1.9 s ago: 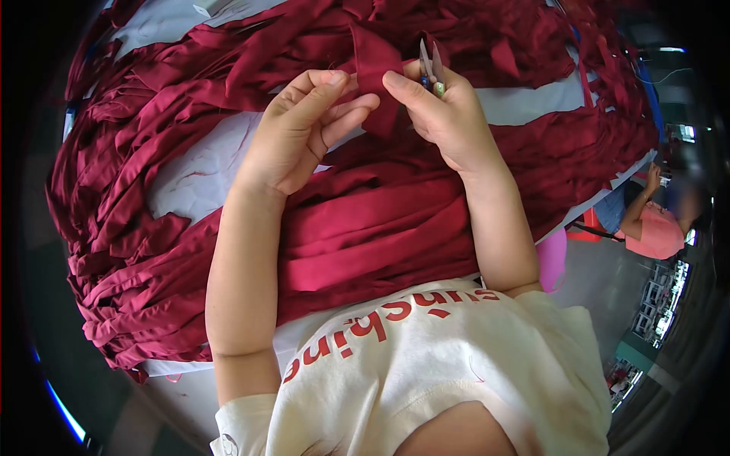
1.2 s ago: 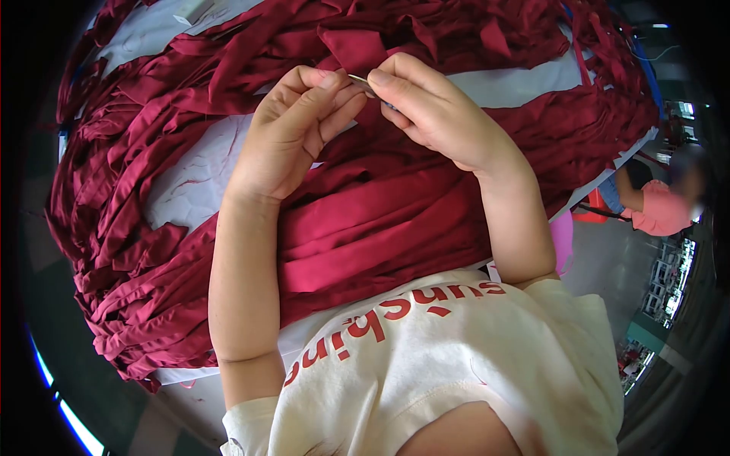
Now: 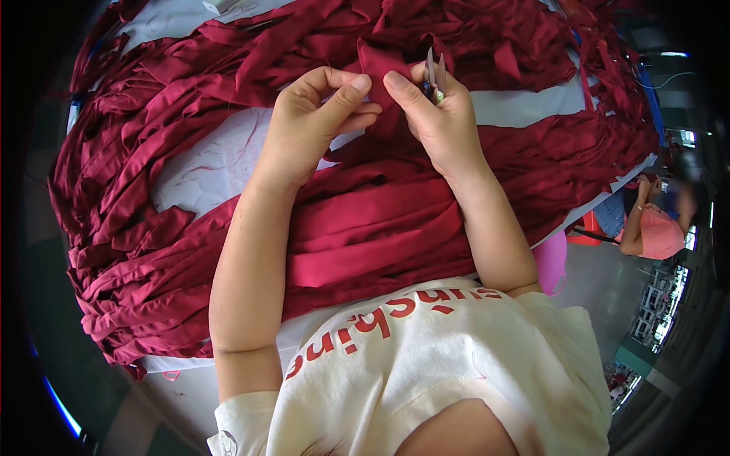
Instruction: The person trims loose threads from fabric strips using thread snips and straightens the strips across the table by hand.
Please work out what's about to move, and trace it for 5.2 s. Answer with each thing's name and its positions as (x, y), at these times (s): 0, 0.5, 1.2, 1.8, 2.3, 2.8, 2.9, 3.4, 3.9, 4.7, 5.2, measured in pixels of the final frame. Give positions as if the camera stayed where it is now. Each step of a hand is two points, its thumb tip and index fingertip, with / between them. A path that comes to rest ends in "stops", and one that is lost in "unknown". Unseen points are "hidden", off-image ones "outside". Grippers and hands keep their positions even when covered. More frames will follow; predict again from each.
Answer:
thread snips: (435, 78) (435, 75) (415, 73) (424, 87) (435, 62) (385, 82) (379, 81) (397, 87) (429, 73) (422, 75) (403, 63)
burgundy fabric strip: (382, 78) (387, 73) (392, 110) (354, 96) (357, 97) (352, 95) (351, 95) (353, 98) (354, 93) (364, 67) (361, 78)
left hand: (359, 77)/(362, 84) (360, 86)/(368, 93) (376, 91)/(387, 79) (354, 80)/(344, 69) (348, 75)/(343, 65) (347, 75)/(344, 68) (348, 77)/(345, 69) (350, 77)/(345, 69) (347, 73)/(340, 65) (387, 105)/(366, 83) (376, 105)/(366, 90)
right hand: (391, 78)/(409, 100) (407, 75)/(418, 96) (407, 75)/(407, 99) (372, 100)/(388, 88) (401, 70)/(395, 72) (392, 86)/(394, 82) (387, 88)/(392, 79) (383, 92)/(395, 84) (389, 86)/(402, 72) (384, 68)/(390, 77) (372, 62)/(374, 66)

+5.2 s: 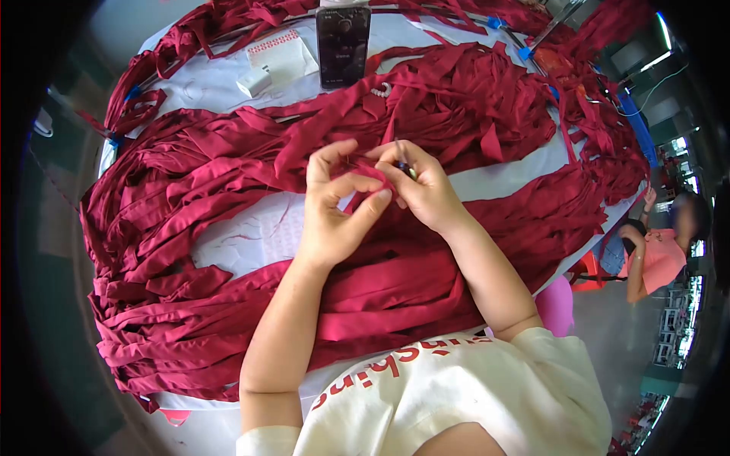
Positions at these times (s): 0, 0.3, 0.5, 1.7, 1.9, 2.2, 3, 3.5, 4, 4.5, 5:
thread snips: (404, 164) (414, 148) (418, 175) (402, 174) (430, 155) (438, 165) (397, 218) (408, 169) (416, 182) (397, 174) (403, 171)
burgundy fabric strip: (374, 178) (377, 178) (385, 181) (391, 187) (387, 178) (394, 173) (369, 197) (381, 188) (388, 176) (385, 190) (385, 184)
left hand: (386, 198)/(379, 187) (365, 181)/(367, 172) (373, 184)/(372, 173) (381, 203)/(385, 192) (380, 201)/(385, 191) (398, 206)/(382, 191) (360, 171)/(361, 168) (357, 170)/(361, 168) (350, 167)/(356, 162) (358, 170)/(362, 165) (359, 170)/(362, 164)
right hand: (382, 165)/(383, 168) (407, 155)/(388, 163) (410, 176)/(400, 167) (402, 155)/(388, 184) (402, 172)/(407, 168) (403, 174)/(413, 168) (383, 211)/(387, 203) (386, 166)/(388, 166) (428, 162)/(402, 176) (396, 181)/(413, 176) (396, 173)/(407, 169)

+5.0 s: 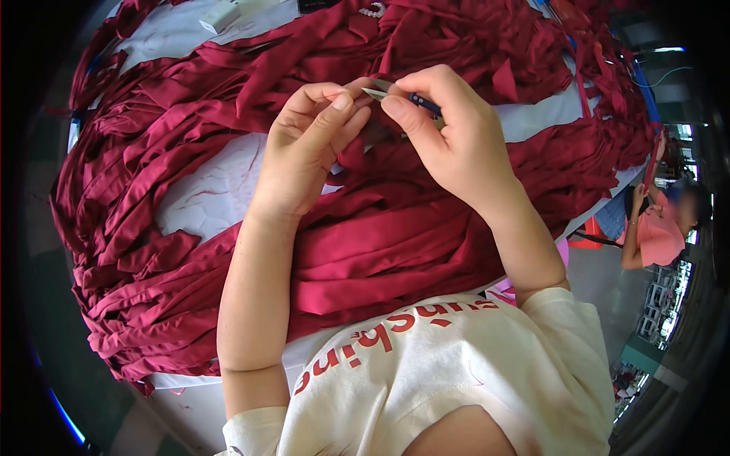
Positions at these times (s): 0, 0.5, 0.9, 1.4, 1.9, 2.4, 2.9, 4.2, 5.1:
thread snips: (403, 99) (438, 93) (436, 106) (539, 202) (639, 408) (614, 430) hidden (495, 115) (631, 96)
burgundy fabric strip: (376, 116) (370, 116) (366, 133) (402, 116) (371, 103) (366, 103) (379, 111) (407, 93) (660, 85)
left hand: (340, 97)/(345, 90) (303, 83)/(320, 81) (336, 99)/(343, 92) (371, 123)/(359, 126) (335, 101)/(333, 102) (333, 99)/(334, 100) (349, 120)/(359, 113) (360, 123)/(337, 110) unknown
right hand: (392, 101)/(408, 96) (399, 96)/(414, 116) (390, 105)/(423, 127) (452, 67)/(458, 102) (626, 445)/outside outside (415, 83)/(382, 71) (456, 87)/(472, 72) unknown

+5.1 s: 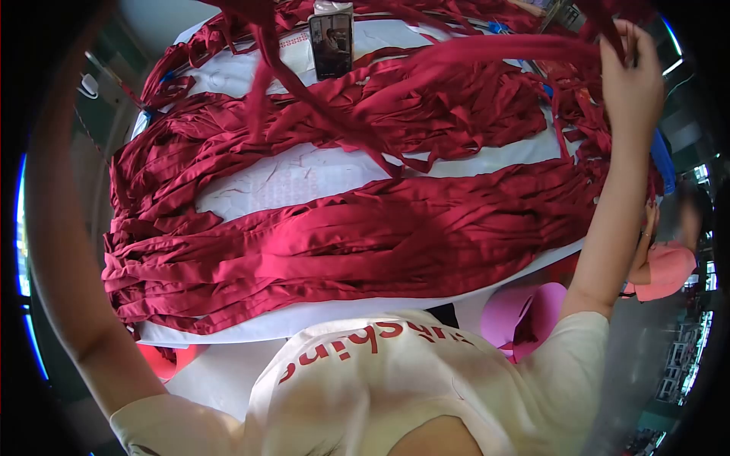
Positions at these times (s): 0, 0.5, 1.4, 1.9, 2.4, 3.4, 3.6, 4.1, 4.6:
thread snips: (564, 105) (608, 105) (365, 138) (501, 101) (553, 138) (604, 187) (604, 184) (612, 186) (617, 218)
burgundy fabric strip: (445, 55) (337, 6) (306, 166) (319, 115) (340, 185) (356, 235) (365, 228) (394, 168) (468, 207)
right hand: (604, 32)/(617, 23) (592, 101)/(594, 107) (373, 144)/(377, 129) (482, 92)/(475, 82) unknown

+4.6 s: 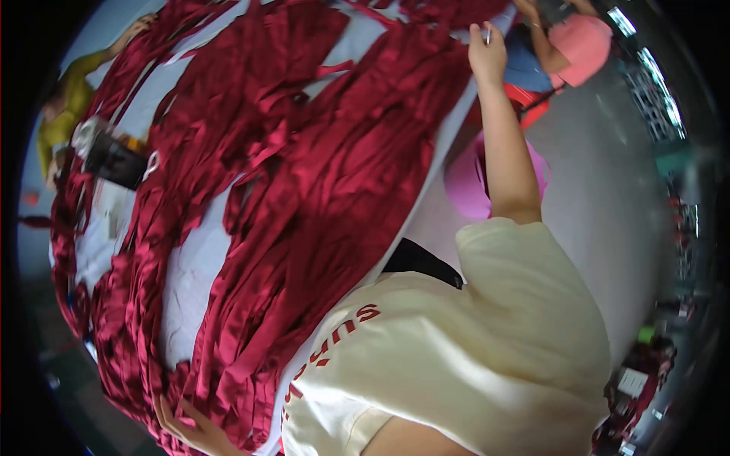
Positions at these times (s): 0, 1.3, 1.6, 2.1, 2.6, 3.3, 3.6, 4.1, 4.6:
thread snips: (487, 36) (465, 4) (415, 4) (305, 25) (320, 27) hidden hidden hidden hidden
burgundy fabric strip: (291, 199) (321, 211) hidden hidden hidden hidden hidden hidden hidden
burgundy fabric strip: hidden hidden (257, 164) (142, 180) (165, 229) (184, 249) (178, 277) (189, 288) (170, 258)
left hand: (181, 401)/(163, 393) (211, 328)/(183, 304) (230, 220)/(216, 209) (90, 315)/(86, 312) (108, 376)/(109, 372) (139, 326)/(132, 320) (175, 322)/(164, 313) (162, 325)/(150, 313) (152, 281)/(153, 273)
right hand: (469, 27)/(483, 26) (437, 1)/(448, 2) (277, 143)/(259, 124) outside/(276, 8) (286, 5)/(288, 12) (210, 103)/(207, 100) (170, 273)/(156, 265) (211, 265)/(195, 263) (159, 271)/(141, 244)

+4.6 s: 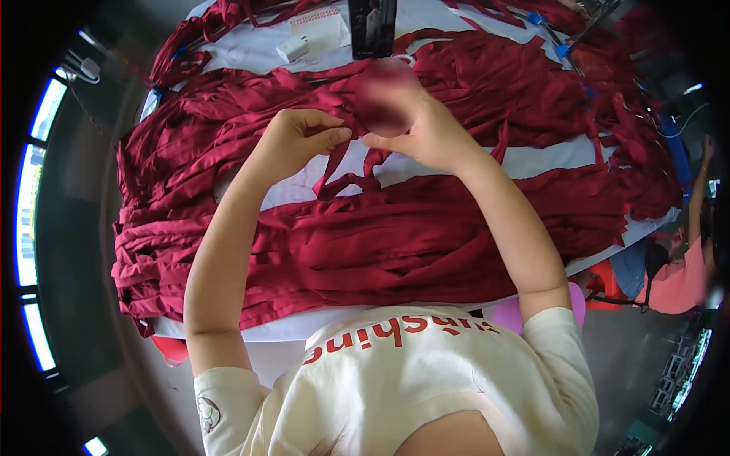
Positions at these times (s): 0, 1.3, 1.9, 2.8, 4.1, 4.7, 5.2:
thread snips: hidden (480, 88) (541, 115) hidden (452, 103) (387, 145) (375, 139)
burgundy fabric strip: (356, 135) (427, 96) (478, 103) (530, 139) (372, 122) (353, 162) (360, 148)
left hand: (341, 133)/(341, 128) (380, 149)/(374, 119) (434, 119)/(436, 104) unknown
right hand: (371, 138)/(375, 101) (463, 76)/(456, 72) (569, 31)/(557, 33) (619, 55)/(619, 64) (434, 107)/(433, 102) (378, 143)/(358, 143) (368, 144)/(377, 134)

